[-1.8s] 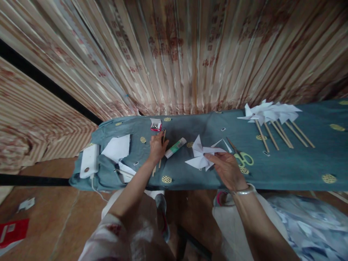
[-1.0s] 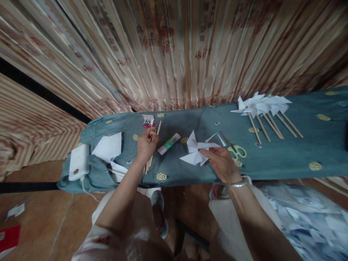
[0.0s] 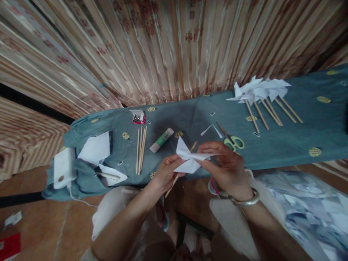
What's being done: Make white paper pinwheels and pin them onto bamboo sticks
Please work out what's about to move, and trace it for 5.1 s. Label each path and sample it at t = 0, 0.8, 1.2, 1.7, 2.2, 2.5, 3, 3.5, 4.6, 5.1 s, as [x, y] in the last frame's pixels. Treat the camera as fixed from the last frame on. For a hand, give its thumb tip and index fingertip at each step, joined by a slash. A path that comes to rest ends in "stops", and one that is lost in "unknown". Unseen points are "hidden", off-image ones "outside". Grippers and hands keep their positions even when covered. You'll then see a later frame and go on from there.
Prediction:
white paper pinwheel: [191, 157] [196, 158] [195, 161] [195, 161] [194, 162] [195, 161] [195, 163] [195, 163] [197, 155] [193, 150]
bamboo stick: [181, 170] [184, 171] [184, 172] [183, 173] [183, 173] [183, 173] [183, 174] [183, 173] [181, 178] [179, 183]
left hand: [189, 159]/[186, 164] [190, 160]/[190, 166] [188, 160]/[187, 172] [189, 161]/[188, 173] [187, 160]/[187, 172] [188, 162]/[187, 172] [188, 162]/[189, 167] [188, 162]/[187, 170] [190, 163]/[191, 167] [191, 167]/[191, 169]
right hand: [198, 159]/[199, 149] [209, 159]/[204, 151] [207, 161]/[201, 154] [207, 161]/[201, 155] [206, 162]/[202, 156] [207, 161]/[203, 155] [208, 162]/[205, 156] [207, 162]/[204, 156] [200, 154]/[204, 147] [192, 151]/[194, 147]

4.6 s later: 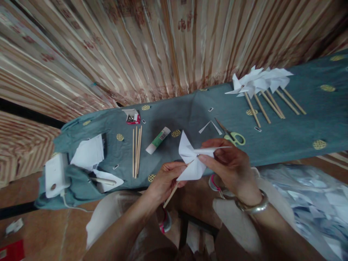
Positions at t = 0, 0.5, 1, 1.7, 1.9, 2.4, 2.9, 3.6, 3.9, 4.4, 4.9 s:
white paper pinwheel: [195, 156] [190, 150] [180, 165] [180, 169] [180, 169] [181, 166] [181, 166] [181, 166] [181, 166] [179, 170] [167, 145]
bamboo stick: [178, 182] [177, 188] [179, 205] [184, 206] [186, 206] [188, 203] [189, 201] [189, 202] [189, 202] [185, 208] [176, 189]
left hand: [187, 166]/[189, 169] [189, 169]/[189, 171] [184, 184]/[183, 183] [186, 187]/[184, 185] [185, 188]/[185, 185] [188, 183]/[186, 183] [189, 182]/[187, 182] [188, 183]/[187, 182] [188, 182]/[187, 183] [186, 187]/[184, 186] [177, 166]/[174, 165]
right hand: [199, 156]/[203, 148] [190, 152]/[191, 147] [178, 167]/[178, 158] [181, 170]/[185, 163] [180, 169]/[183, 162] [179, 169]/[183, 160] [179, 169]/[182, 161] [180, 168]/[185, 160] [179, 170]/[185, 162] [175, 169]/[182, 165] [198, 132]/[196, 134]

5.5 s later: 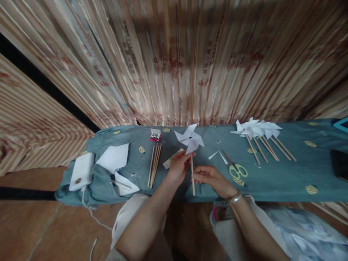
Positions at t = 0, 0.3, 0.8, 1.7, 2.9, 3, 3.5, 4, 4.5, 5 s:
white paper pinwheel: [190, 138] [195, 141] [198, 139] [206, 143] [202, 141] [203, 141] [211, 147] [217, 151] [216, 150] [212, 147]
bamboo stick: [192, 168] [194, 170] [196, 165] [202, 169] [199, 165] [200, 165] [202, 173] [205, 177] [205, 175] [204, 173]
left hand: [195, 153]/[192, 152] [198, 155]/[195, 155] [199, 161]/[197, 162] [206, 166]/[203, 169] [203, 164]/[201, 166] [203, 164]/[201, 166] [208, 170]/[204, 173] [212, 175]/[208, 176] [212, 173]/[207, 175] [209, 172]/[206, 173]
right hand: [191, 176]/[193, 180] [192, 173]/[193, 177] [193, 170]/[195, 173] [217, 146]/[220, 145] [205, 153]/[208, 151] [206, 153]/[208, 152] [237, 135]/[222, 140] [223, 144]/[218, 142] [221, 146]/[218, 143] [217, 149]/[214, 145]

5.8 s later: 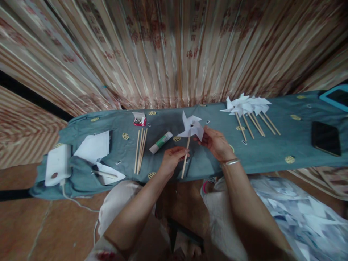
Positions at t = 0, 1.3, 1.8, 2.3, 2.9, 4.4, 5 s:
white paper pinwheel: [192, 126] [195, 127] [196, 127] [198, 129] [199, 132] [195, 130] [194, 128]
left hand: [191, 149]/[188, 151] [192, 152]/[190, 154] [192, 151]/[189, 153] [193, 153]/[191, 156] [196, 156]/[193, 159] [195, 154]/[191, 156] [194, 153]/[190, 154]
right hand: [201, 127]/[199, 132] [212, 122]/[212, 125] [206, 128]/[209, 126] [205, 129]/[207, 126] [201, 133]/[203, 127] [199, 129]/[201, 134] [196, 131]/[199, 136]

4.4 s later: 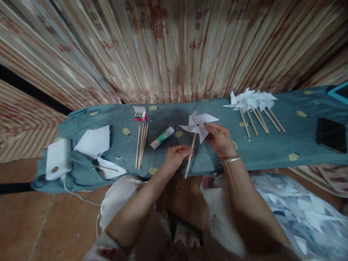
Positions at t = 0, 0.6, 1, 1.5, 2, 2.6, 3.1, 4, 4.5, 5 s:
right hand: [203, 124]/[204, 129] [200, 126]/[202, 131] [197, 128]/[199, 133] [206, 121]/[203, 124] [209, 121]/[210, 123] [207, 124]/[209, 122] [205, 126]/[208, 124] [202, 127]/[206, 128] [197, 131]/[200, 132] [194, 131]/[196, 135]

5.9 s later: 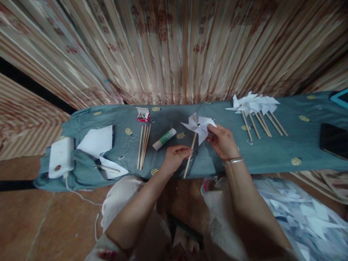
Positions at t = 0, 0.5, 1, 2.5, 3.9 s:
white paper pinwheel: [199, 125] [198, 125] [197, 124] [196, 124] [186, 119]
bamboo stick: [191, 153] [190, 151] [190, 151] [191, 154] [184, 148]
left hand: [197, 150]/[192, 152] [196, 149]/[191, 151] [195, 149]/[191, 150] [196, 151]/[193, 153] [187, 144]/[185, 146]
right hand: [206, 125]/[208, 126] [202, 129]/[205, 129] [203, 129]/[204, 129] [201, 129]/[198, 127] [194, 129]/[196, 136]

